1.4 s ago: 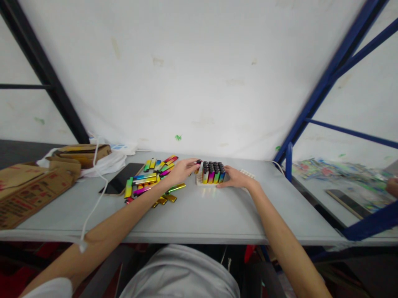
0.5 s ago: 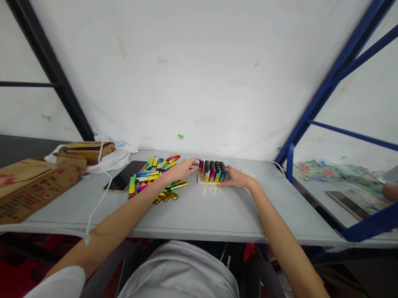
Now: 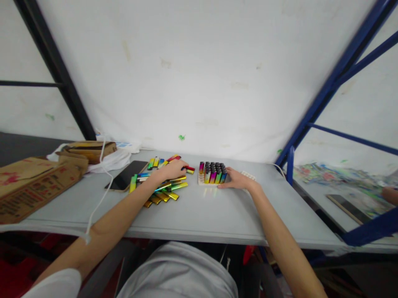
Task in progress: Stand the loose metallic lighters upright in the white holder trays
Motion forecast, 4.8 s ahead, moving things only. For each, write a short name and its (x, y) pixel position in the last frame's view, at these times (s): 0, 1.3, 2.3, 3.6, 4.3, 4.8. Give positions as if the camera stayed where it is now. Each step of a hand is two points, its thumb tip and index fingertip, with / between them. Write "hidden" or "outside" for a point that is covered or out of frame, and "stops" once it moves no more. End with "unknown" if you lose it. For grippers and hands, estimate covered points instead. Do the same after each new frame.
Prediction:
red and gold lighter: (189, 170) hidden (191, 162) (202, 170) stops

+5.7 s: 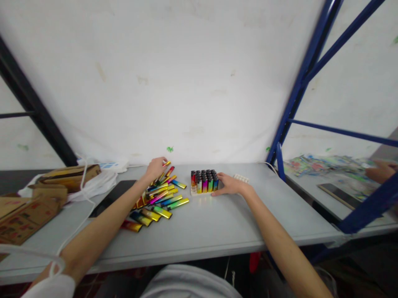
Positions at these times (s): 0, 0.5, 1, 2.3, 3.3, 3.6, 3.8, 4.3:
red and gold lighter: (166, 165) (179, 169) (183, 175) (183, 180) (193, 182) stops
left hand: (168, 167)/(167, 163) (184, 170)/(180, 168) (190, 173)/(186, 171) (186, 172)/(187, 179) (196, 183)/(195, 181) (195, 186)/(190, 184) (187, 181)/(187, 179) (182, 187)/(182, 187)

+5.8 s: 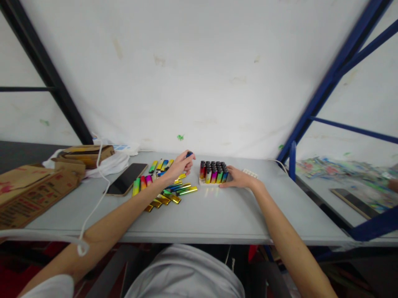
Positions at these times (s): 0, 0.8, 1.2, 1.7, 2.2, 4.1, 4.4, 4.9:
blue and gold lighter: (188, 157) (188, 165) (187, 163) (201, 172) stops
silver and gold lighter: hidden hidden hidden hidden hidden (186, 172) (190, 166) (191, 154)
left hand: (196, 154)/(192, 160) (192, 160)/(189, 167) (194, 154)/(193, 156) (202, 170)/(203, 167) (205, 172)/(207, 168) (189, 176)/(185, 174) (195, 162)/(191, 161) (190, 156)/(186, 152)

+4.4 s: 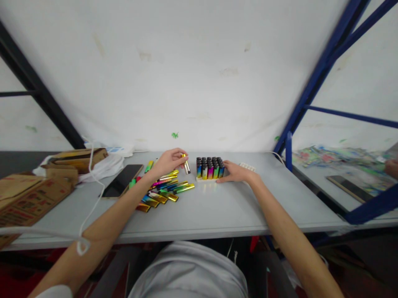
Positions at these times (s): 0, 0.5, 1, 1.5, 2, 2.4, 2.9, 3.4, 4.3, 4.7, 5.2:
silver and gold lighter: (186, 164) (186, 152) (183, 160) (185, 163) (186, 162) (188, 166) (199, 172) (200, 173) (205, 158) stops
white holder tray: (210, 177) (210, 177) (210, 177) (210, 177) (210, 177) (210, 177) (210, 177) (210, 177) (215, 165) stops
white holder tray: (247, 167) (247, 167) (247, 167) (247, 167) (247, 167) (247, 167) (247, 167) (247, 167) (247, 167) (247, 167) (238, 177)
left hand: (190, 160)/(187, 159) (185, 154)/(180, 150) (190, 155)/(189, 157) (189, 156)/(186, 167) (189, 153)/(188, 165) (195, 159)/(194, 162) (201, 171)/(202, 167) (201, 172)/(201, 171) (197, 170)/(199, 159) (195, 169)/(197, 164) (193, 169)/(195, 167)
right hand: (218, 183)/(216, 168) (218, 183)/(216, 168) (218, 183)/(216, 168) (218, 183)/(216, 168) (218, 183)/(216, 168) (218, 183)/(216, 167) (218, 183)/(216, 167) (218, 183)/(216, 167) (219, 169)/(224, 161) (226, 164)/(233, 157) (233, 180)/(227, 173)

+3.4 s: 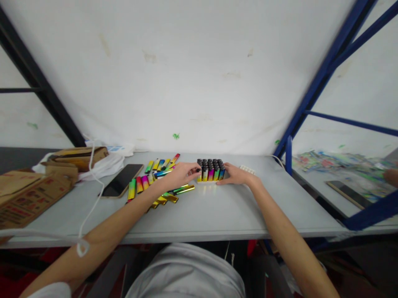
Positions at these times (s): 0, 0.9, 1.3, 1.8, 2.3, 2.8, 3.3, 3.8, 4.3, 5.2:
silver and gold lighter: (200, 175) (206, 160) stops
white holder tray: (211, 180) (215, 167) stops
white holder tray: (247, 170) (247, 170) (247, 170) (238, 180) (218, 180) (215, 178) (210, 175) (205, 174) stops
magenta and gold lighter: hidden hidden hidden hidden hidden hidden hidden (180, 164) (185, 157) (188, 162)
left hand: (201, 173)/(201, 173) (197, 172)/(200, 160) (195, 170)/(197, 165) (194, 170)/(195, 168) (194, 170)/(194, 172) (180, 159)/(178, 162) (178, 162)/(173, 161) (181, 164)/(179, 164) (190, 157)/(191, 155) (196, 161)/(194, 166)
right hand: (218, 185)/(216, 169) (219, 171)/(224, 163) (226, 166)/(233, 159) (233, 182)/(227, 175) (215, 181)/(208, 174) (226, 187)/(224, 171) (223, 184)/(220, 169) (213, 184)/(212, 170) (208, 183)/(206, 169) (210, 184)/(209, 167)

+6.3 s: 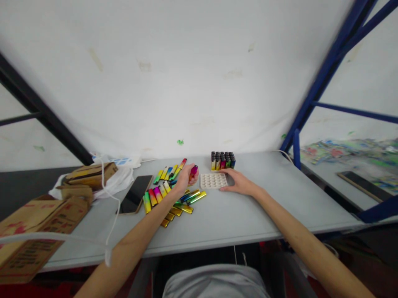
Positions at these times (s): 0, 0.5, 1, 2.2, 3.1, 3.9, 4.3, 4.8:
red and gold lighter: (183, 164) (183, 164) (183, 164) (183, 164) (183, 164) (183, 163) (185, 157) (197, 165)
left hand: (195, 163)/(194, 176) (196, 166)/(194, 177) (194, 163)/(195, 173) (202, 168)/(199, 163) (203, 174)/(201, 172) (187, 164)/(181, 167) (185, 160)/(181, 158) (203, 171)/(204, 162)

